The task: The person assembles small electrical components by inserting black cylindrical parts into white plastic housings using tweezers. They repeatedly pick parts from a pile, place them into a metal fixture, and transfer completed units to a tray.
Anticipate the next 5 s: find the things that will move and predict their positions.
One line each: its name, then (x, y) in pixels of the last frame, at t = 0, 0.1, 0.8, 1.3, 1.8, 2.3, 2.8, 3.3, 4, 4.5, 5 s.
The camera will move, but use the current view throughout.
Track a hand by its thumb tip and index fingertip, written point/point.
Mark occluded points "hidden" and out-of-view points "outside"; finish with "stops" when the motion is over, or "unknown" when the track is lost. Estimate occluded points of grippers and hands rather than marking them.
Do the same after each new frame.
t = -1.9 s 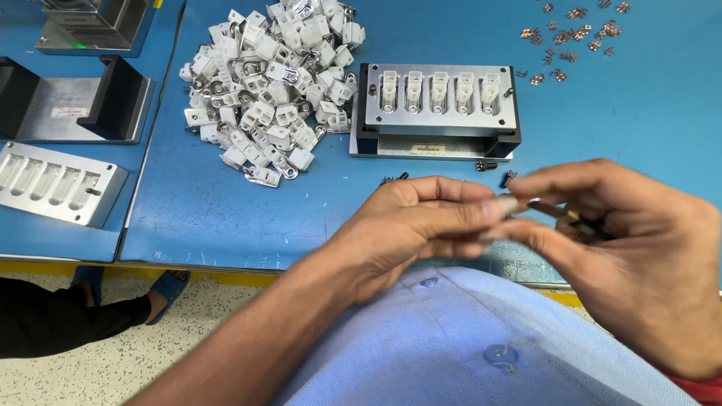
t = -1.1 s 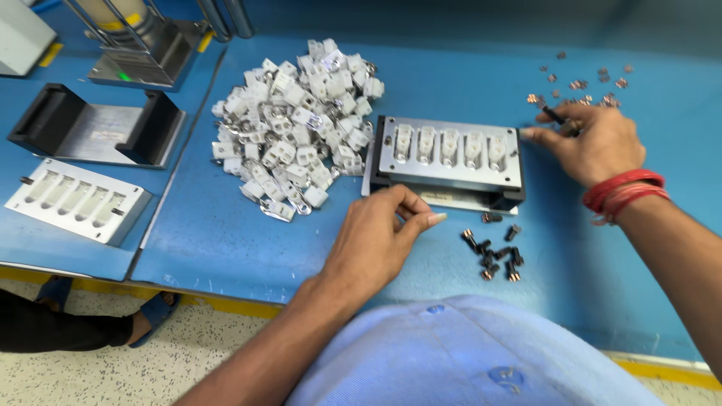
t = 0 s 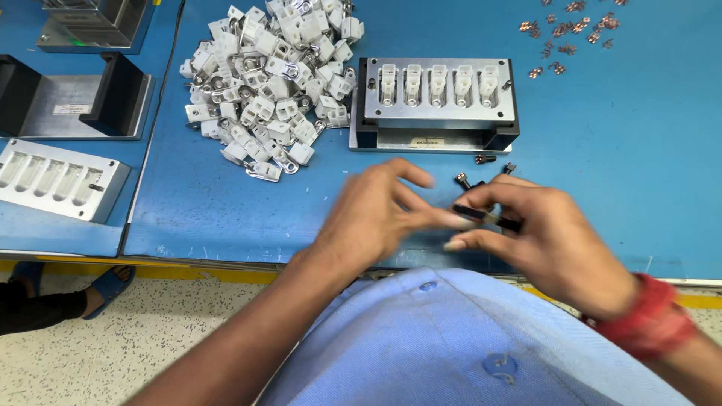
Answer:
black tweezers: (487, 218) (491, 202) (582, 85) (610, 151) (611, 167) (532, 179) (506, 201) (580, 162) (542, 140) (580, 173) (615, 135)
black cylindrical part: hidden (383, 177) (386, 168) (412, 176) (441, 185) (471, 194) hidden hidden hidden hidden hidden
black cylindrical part: hidden hidden hidden hidden hidden hidden (378, 182) (377, 192) (491, 156) (511, 152) (532, 147)
small copper clip: hidden hidden (555, 92) (567, 156) (568, 172) hidden hidden hidden hidden hidden hidden
left hand: (446, 230)/(417, 191) (412, 190)/(380, 162) (399, 172)/(387, 168) (446, 176)/(451, 170) (448, 198)/(452, 191) (455, 188)/(462, 203) (467, 211)/(462, 218) (385, 200)/(389, 185) (478, 148)/(478, 167) (516, 174)/(493, 199) (430, 88)/(432, 106)
right hand: (455, 246)/(456, 210) (466, 232)/(473, 193) (551, 105)/(572, 91) (565, 166)/(578, 159) (567, 185)/(581, 180) (487, 214)/(495, 196) (470, 224)/(492, 191) (541, 180)/(560, 154) (496, 169)/(510, 147) (534, 192)/(544, 145) (540, 164)/(553, 135)

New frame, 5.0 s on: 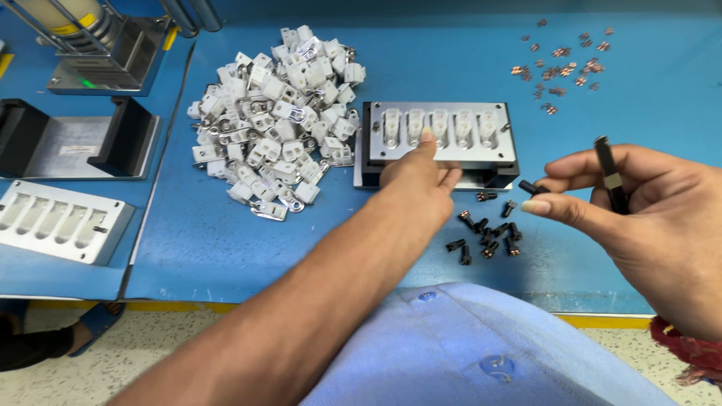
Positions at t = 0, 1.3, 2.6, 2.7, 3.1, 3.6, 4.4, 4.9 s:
black tweezers: (610, 178) (590, 208) (590, 233) (557, 222) (487, 196) (479, 200) (460, 202) (496, 189)
five-slot metal fixture plate: (441, 132) (42, 126) stops
five-slot metal fixture plate: (59, 221) (50, 254) (438, 133) stops
white plastic housing: hidden hidden hidden hidden (296, 191) (289, 187) (384, 184) (400, 195)
black cylindrical part: (532, 188) (528, 214) (523, 241) (494, 234) (429, 220) (423, 220) (408, 180) hidden
left hand: (429, 127)/(431, 142) (85, 207)/(29, 249) (336, 209)/(328, 187) (319, 209)/(316, 170) (310, 205)/(313, 180) (305, 198)/(305, 170) (417, 199)/(419, 175) (425, 216)/(430, 189)
right hand: (540, 204)/(550, 175) (536, 225)/(548, 206) (536, 255)/(546, 233) (510, 250)/(513, 227) (452, 235)/(452, 209) (441, 234)/(445, 212) (439, 221)/(427, 212) (474, 192)/(478, 170)

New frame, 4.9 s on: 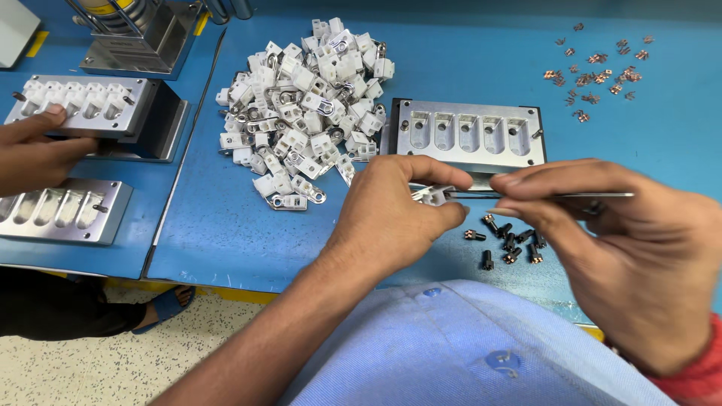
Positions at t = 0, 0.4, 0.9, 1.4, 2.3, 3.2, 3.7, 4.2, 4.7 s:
black tweezers: (536, 195) (599, 160) (491, 218) (519, 226) (487, 156) (565, 154) (628, 144) (537, 242) (512, 218)
white plastic housing: (433, 195) (429, 125) (424, 125) stops
white plastic housing: hidden hidden hidden (341, 170) (426, 171) (440, 174) (444, 119) stops
left hand: (453, 217)/(458, 191) (441, 134)/(425, 106) (422, 136)/(419, 115) (340, 194)/(351, 165) (442, 184)/(441, 158) (465, 191)/(462, 160) (457, 129)/(445, 98) (360, 161)/(361, 134) (371, 162)/(368, 140)
right hand: (512, 196)/(518, 174) (572, 165)/(569, 139) (453, 249)/(483, 232) (482, 241)/(481, 240) (442, 173)/(446, 171) (526, 169)/(528, 149) (576, 152)/(595, 130) (499, 262)/(503, 236) (481, 234)/(471, 221)

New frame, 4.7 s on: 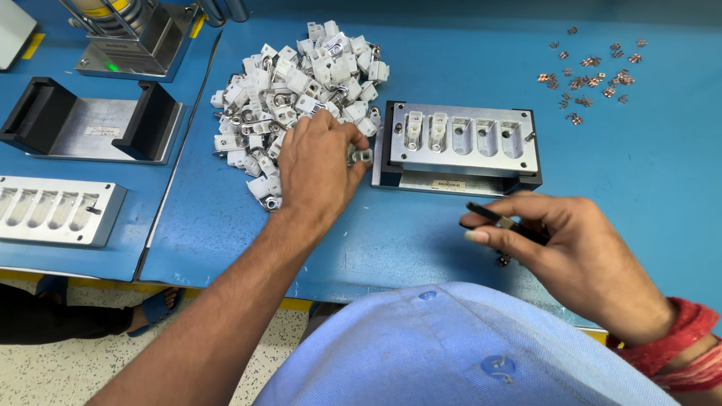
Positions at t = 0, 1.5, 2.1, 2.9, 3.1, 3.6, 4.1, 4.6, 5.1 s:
black tweezers: (504, 222) (633, 146) (494, 203) (497, 209) (623, 194) (622, 161) (625, 187) (531, 239) (526, 204)
white plastic housing: (360, 156) (463, 123) (463, 131) stops
white plastic housing: hidden hidden (359, 168) (425, 186) (428, 191) (479, 138) (488, 133) stops
white plastic housing: (284, 203) (284, 203) (284, 203) (284, 203) (284, 203) (284, 203) (284, 203) (282, 204) (345, 204)
left hand: (365, 166)/(363, 144) (474, 134)/(464, 103) (348, 175)/(355, 141) (439, 201)/(446, 178) (445, 205)/(452, 183) (481, 158)/(474, 128) (440, 144)/(429, 112) (310, 215)/(252, 206) (371, 203)/(353, 184)
right hand: (474, 238)/(464, 224) (601, 143)/(613, 125) (461, 227)/(493, 222) (471, 229)/(465, 213) (554, 205)/(562, 191) (578, 168)/(589, 145) (604, 185)/(582, 178) (498, 272)/(528, 262) (478, 220)/(472, 219)

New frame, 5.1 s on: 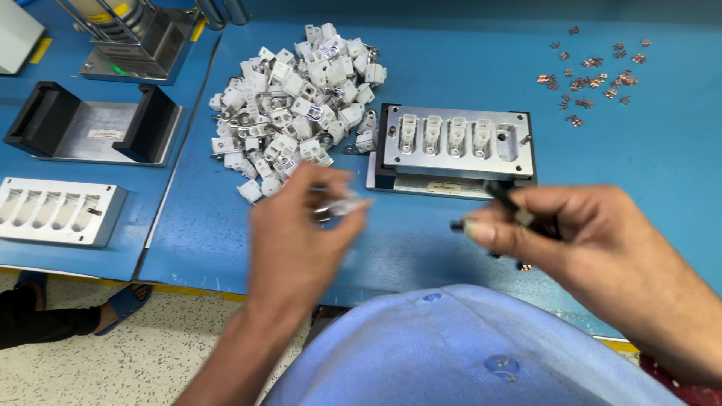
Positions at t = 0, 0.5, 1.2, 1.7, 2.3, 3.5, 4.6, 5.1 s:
black tweezers: (519, 212) (518, 177) (534, 205) (559, 133) (655, 212) (616, 240) (594, 256) (555, 254)
five-slot metal fixture plate: (458, 140) (458, 140) (458, 140) (458, 140) (319, 75) (77, 108) stops
five-slot metal fixture plate: (52, 212) (52, 212) (52, 212) (52, 212) (52, 212) (75, 209) (459, 140) (459, 140)
white plastic housing: (338, 208) (441, 199) (434, 207) (514, 149) hidden (110, 102) stops
left hand: (363, 208)/(346, 188) (461, 212)/(466, 177) (450, 226)/(459, 203) (481, 191)/(480, 176) (305, 103)/(311, 88) (108, 253)/(108, 175) (371, 172)/(332, 125) (319, 223)/(287, 190)
right hand: (468, 228)/(465, 226) (466, 199)/(482, 203) (493, 210)/(489, 185) (506, 164)/(535, 144) (621, 217)/(628, 208) (591, 238)/(609, 231) (561, 250)/(564, 232) (519, 269)/(528, 250)

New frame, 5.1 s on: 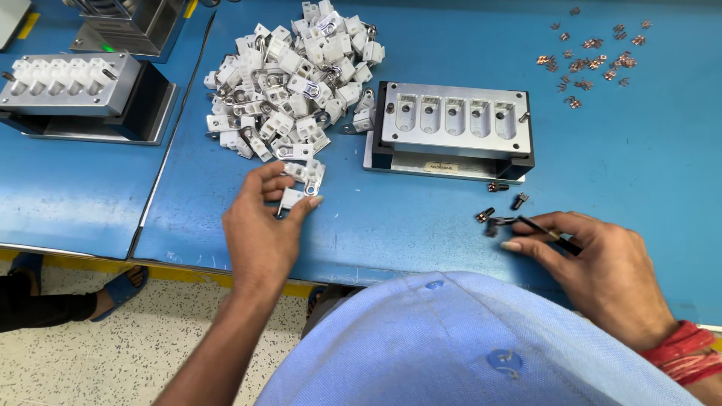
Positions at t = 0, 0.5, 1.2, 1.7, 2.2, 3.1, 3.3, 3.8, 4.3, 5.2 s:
black tweezers: (549, 235) (539, 185) (520, 174) (611, 191) (556, 177) (536, 207) (538, 239) (527, 191) (517, 182) (623, 156)
white plastic housing: (291, 201) (410, 199) (452, 206) (445, 198) (445, 200) (407, 110) (407, 110) (407, 110) (407, 110) hidden
white plastic housing: (312, 177) (312, 177) (312, 177) (312, 177) (312, 177) (325, 172) (328, 171) (390, 170) (450, 196) (444, 120)
black cylindrical part: (496, 223) (485, 203) (468, 199) (456, 195) hidden hidden hidden hidden hidden hidden
black cylindrical part: hidden (508, 240) (508, 240) (508, 240) (508, 240) (508, 240) (506, 238) (477, 198) (481, 211) hidden
left hand: (316, 204)/(283, 171) (439, 213)/(425, 179) (478, 222)/(475, 188) (459, 216)/(461, 193) (464, 221)/(469, 187) (363, 149)/(339, 124) (343, 197)/(321, 155) (401, 193)/(408, 172) (460, 224)/(479, 196) (458, 149)/(450, 118)
right hand: (514, 249)/(523, 231) (507, 200)/(492, 192) (484, 194)/(479, 188) (569, 202)/(569, 184) (512, 186)/(521, 164) (538, 234)/(550, 240) (504, 252)/(513, 238) (488, 229)/(502, 211) (471, 233)/(493, 214) (574, 160)/(588, 137)

